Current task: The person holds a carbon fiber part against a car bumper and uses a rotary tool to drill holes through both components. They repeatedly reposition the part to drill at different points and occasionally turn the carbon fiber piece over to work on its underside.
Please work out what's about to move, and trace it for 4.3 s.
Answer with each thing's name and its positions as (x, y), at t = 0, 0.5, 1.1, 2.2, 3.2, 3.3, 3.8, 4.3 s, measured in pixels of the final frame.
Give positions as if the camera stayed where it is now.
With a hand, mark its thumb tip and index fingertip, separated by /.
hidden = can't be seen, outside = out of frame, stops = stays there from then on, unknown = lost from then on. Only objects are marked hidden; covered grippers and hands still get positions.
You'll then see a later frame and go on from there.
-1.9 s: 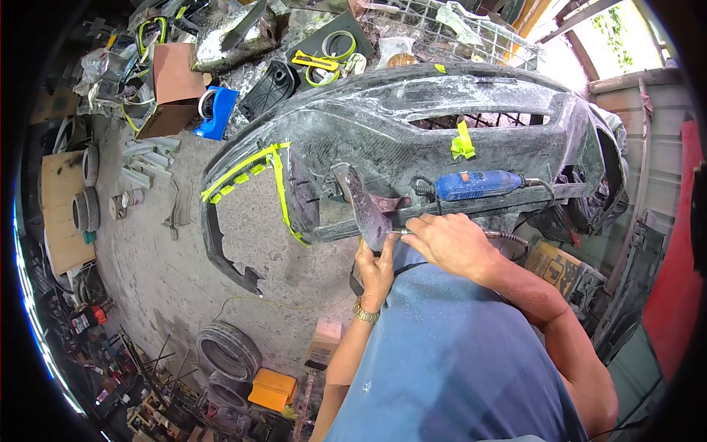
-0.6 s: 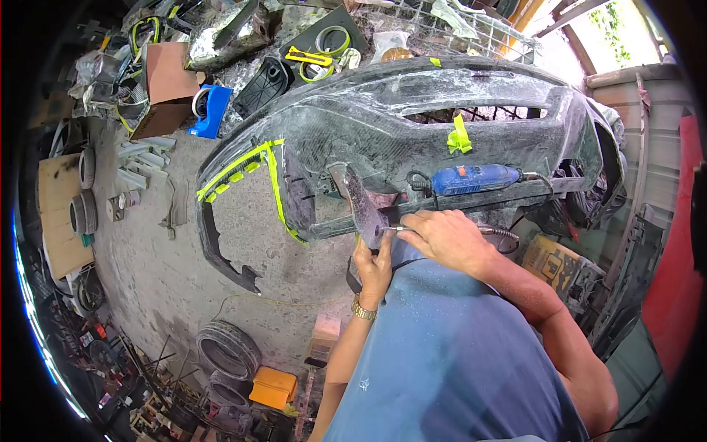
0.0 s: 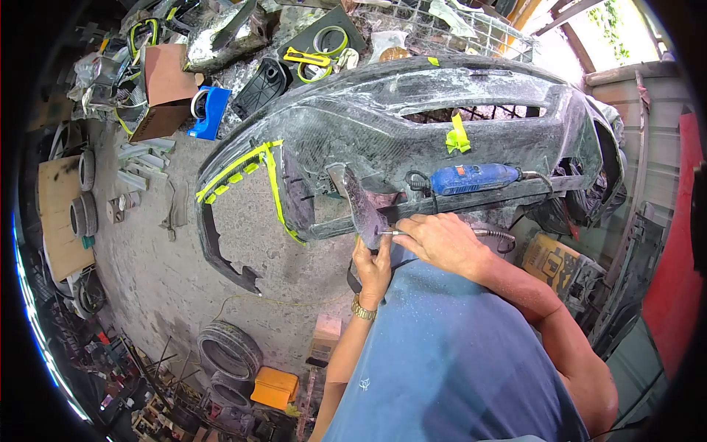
curved carbon fiber part: (362, 207) (362, 207) (361, 206) (359, 206) (359, 207) (358, 207) (332, 214) (314, 207)
rotary tool flexible-shaft handpiece: (403, 233) (403, 230) (402, 233) (400, 230) (401, 235) (401, 230) (411, 206) (405, 197)
left hand: (386, 236)/(384, 231) (386, 236)/(383, 231) (386, 236)/(383, 231) (385, 236)/(381, 231) (385, 234)/(381, 235) (385, 235)/(381, 230) (372, 238)/(363, 228) (370, 238)/(341, 216)
right hand: (400, 240)/(411, 233) (401, 238)/(410, 230) (399, 240)/(409, 233) (398, 238)/(408, 230) (397, 243)/(405, 235) (398, 238)/(406, 229) (404, 217)/(408, 205) (378, 214)/(369, 191)

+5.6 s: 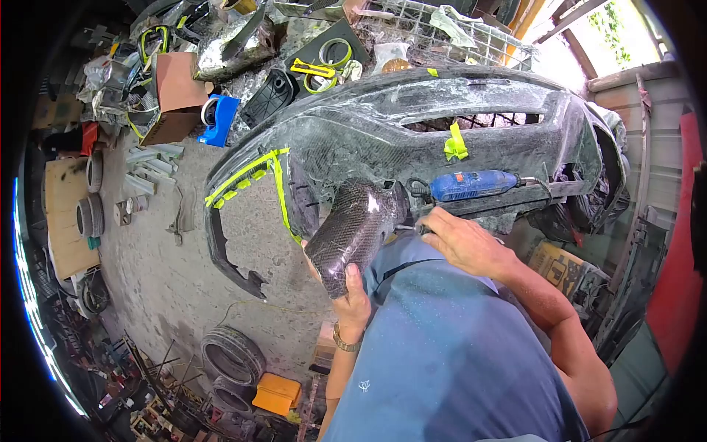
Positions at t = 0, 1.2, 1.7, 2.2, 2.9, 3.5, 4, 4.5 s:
curved carbon fiber part: (353, 230) (365, 238) stops
rotary tool flexible-shaft handpiece: (422, 230) (418, 245) (419, 243) (419, 245) stops
left hand: (348, 266)/(306, 245) (369, 274)/(319, 258) (377, 279)/(322, 261) (377, 278)/(323, 259) unknown
right hand: (425, 242)/(425, 227) (414, 255)/(417, 241) (417, 252)/(423, 242) (416, 255)/(418, 244) stops

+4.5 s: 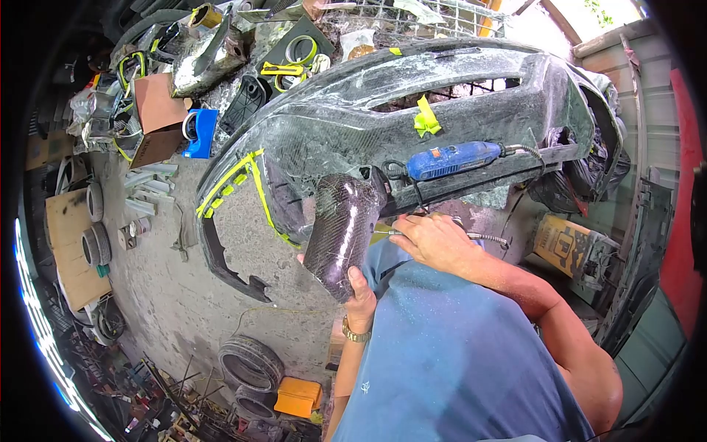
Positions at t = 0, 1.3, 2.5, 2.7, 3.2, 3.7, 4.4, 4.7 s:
curved carbon fiber part: (344, 229) (344, 230) (341, 230) (337, 226) (340, 208) (356, 209) (344, 191) (343, 194)
rotary tool flexible-shaft handpiece: (398, 233) (398, 233) (396, 234) (404, 214) (427, 155) (412, 149) (408, 197) (398, 199)
left hand: (354, 267)/(300, 255) (354, 267)/(298, 255) (348, 267)/(294, 256) (318, 268)/(305, 248) (306, 276)/(315, 240) (320, 249)/(293, 212) (331, 205)/(318, 200) (331, 208)/(313, 200)
right hand: (396, 241)/(399, 228) (396, 241)/(403, 231) (393, 239)/(401, 229) (398, 224)/(404, 212) (394, 153)/(385, 144) (379, 182)/(357, 152) (406, 209)/(412, 197) (397, 208)/(406, 199)

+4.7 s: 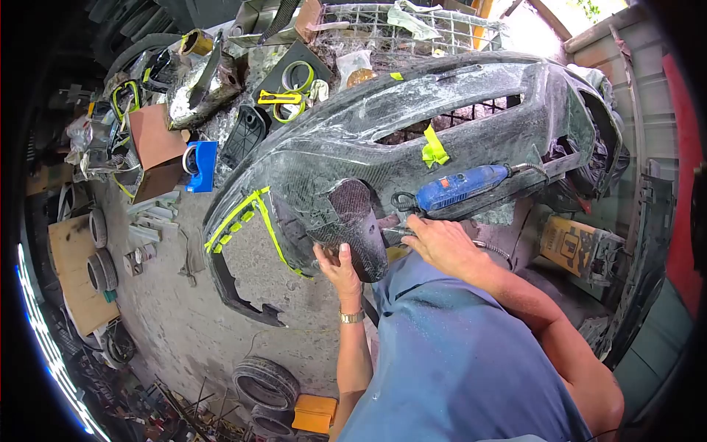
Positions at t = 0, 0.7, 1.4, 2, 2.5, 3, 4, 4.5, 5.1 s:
curved carbon fiber part: (353, 228) (354, 229) (355, 229) (354, 229) (354, 229) (354, 229) (336, 227) (337, 274) (341, 264)
rotary tool flexible-shaft handpiece: (410, 232) (400, 229) (398, 229) (398, 226) (397, 227) (397, 227) (398, 206) (383, 230) (399, 246)
left hand: (343, 243)/(324, 235) (348, 247)/(320, 240) (348, 249)/(321, 243) (348, 248)/(322, 243) (349, 248)/(322, 242) (348, 248)/(321, 243) (331, 253)/(282, 246) (306, 298)/(263, 247) (348, 288)/(292, 287)
right hand: (409, 241)/(417, 231) (395, 239)/(403, 230) (395, 233)/(403, 229) (395, 232)/(403, 227) (396, 230)/(403, 227) (396, 235)/(397, 220) (373, 228)/(367, 218) (369, 268)/(358, 253) (401, 263)/(401, 242)

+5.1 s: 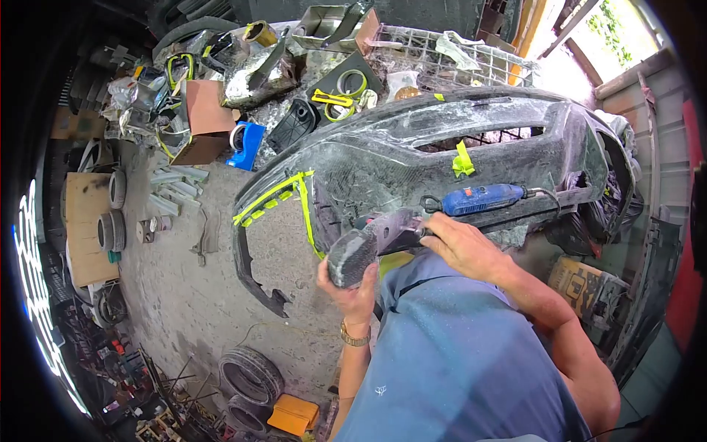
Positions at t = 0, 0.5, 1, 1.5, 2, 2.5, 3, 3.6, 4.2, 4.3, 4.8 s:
curved carbon fiber part: (370, 243) (383, 245) stops
left hand: (373, 266)/(321, 257) (383, 267)/(339, 261) (385, 270)/(344, 265) stops

